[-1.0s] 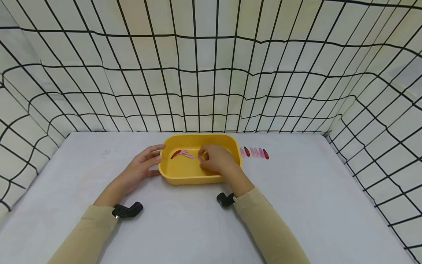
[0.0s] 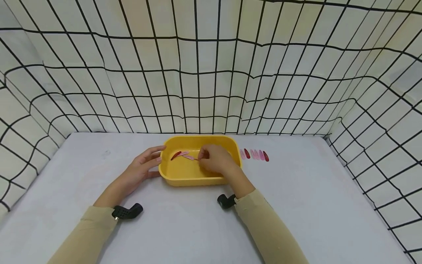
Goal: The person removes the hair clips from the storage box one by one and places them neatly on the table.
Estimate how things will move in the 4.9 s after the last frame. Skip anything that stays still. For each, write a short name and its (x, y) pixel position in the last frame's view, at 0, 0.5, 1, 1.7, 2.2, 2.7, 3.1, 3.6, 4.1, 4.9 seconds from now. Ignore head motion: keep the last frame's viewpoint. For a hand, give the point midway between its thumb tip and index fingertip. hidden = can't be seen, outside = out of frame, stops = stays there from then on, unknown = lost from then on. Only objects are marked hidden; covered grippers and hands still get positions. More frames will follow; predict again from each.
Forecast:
pink hair clip: (197, 159) (202, 140) (209, 130) (213, 131) (222, 132) (247, 132) (252, 132) (263, 133) (272, 134) (275, 140)
right hand: (192, 160) (196, 142) (199, 128) (204, 131) (214, 130) (239, 130) (244, 130) (254, 130) (263, 132) (266, 139)

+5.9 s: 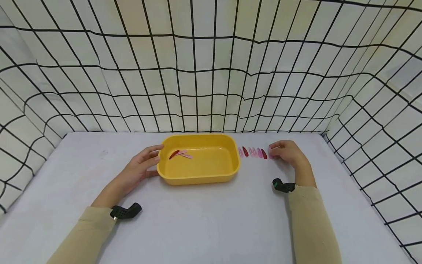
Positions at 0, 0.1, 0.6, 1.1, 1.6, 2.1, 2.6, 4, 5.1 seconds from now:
pink hair clip: (187, 156) (187, 156) (187, 156) (187, 156) (187, 156) (187, 156) (187, 156) (188, 161) (188, 142)
right hand: (261, 149) (261, 149) (256, 143) (233, 133) (209, 135) (186, 121) (181, 133) (180, 163) (180, 145)

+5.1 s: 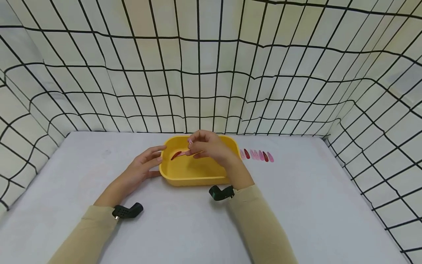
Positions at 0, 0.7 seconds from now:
pink hair clip: (191, 143) (246, 138)
right hand: (183, 145) (236, 138)

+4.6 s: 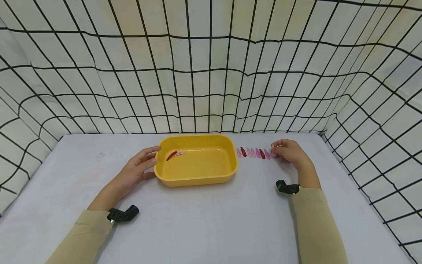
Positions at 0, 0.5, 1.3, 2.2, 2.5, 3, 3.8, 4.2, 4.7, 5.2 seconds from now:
light pink hair clip: (179, 153) (179, 153) (179, 153) (179, 153) (179, 153) (179, 153) (179, 154) (179, 164) (178, 167) (173, 159)
right hand: (263, 148) (262, 150) (259, 141) (215, 137) (193, 138) (167, 134) (168, 152) (170, 157) (171, 168) (165, 160)

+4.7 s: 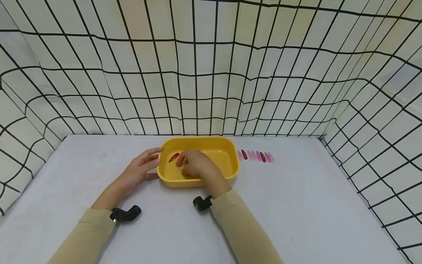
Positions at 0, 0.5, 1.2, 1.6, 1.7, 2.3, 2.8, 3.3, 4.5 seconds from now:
light pink hair clip: (181, 169) (176, 160) (211, 145) (232, 141) (235, 140) (246, 134) (256, 133) (264, 134) (277, 144)
right hand: (173, 169) (168, 161) (200, 145) (220, 141) (224, 140) (235, 134) (244, 132) (253, 133) (266, 140)

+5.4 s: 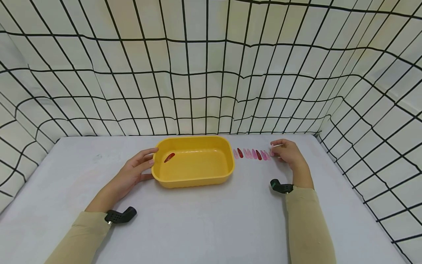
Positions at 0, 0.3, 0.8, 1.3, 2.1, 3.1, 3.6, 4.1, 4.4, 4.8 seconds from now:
dark red hair clip: (169, 157) (169, 157) (169, 157) (169, 157) (169, 157) (177, 163) (181, 163) (189, 167) stops
right hand: (263, 146) (263, 148) (263, 149) (260, 140) (197, 142) (166, 155) (173, 158) (176, 157) (174, 163) (178, 167)

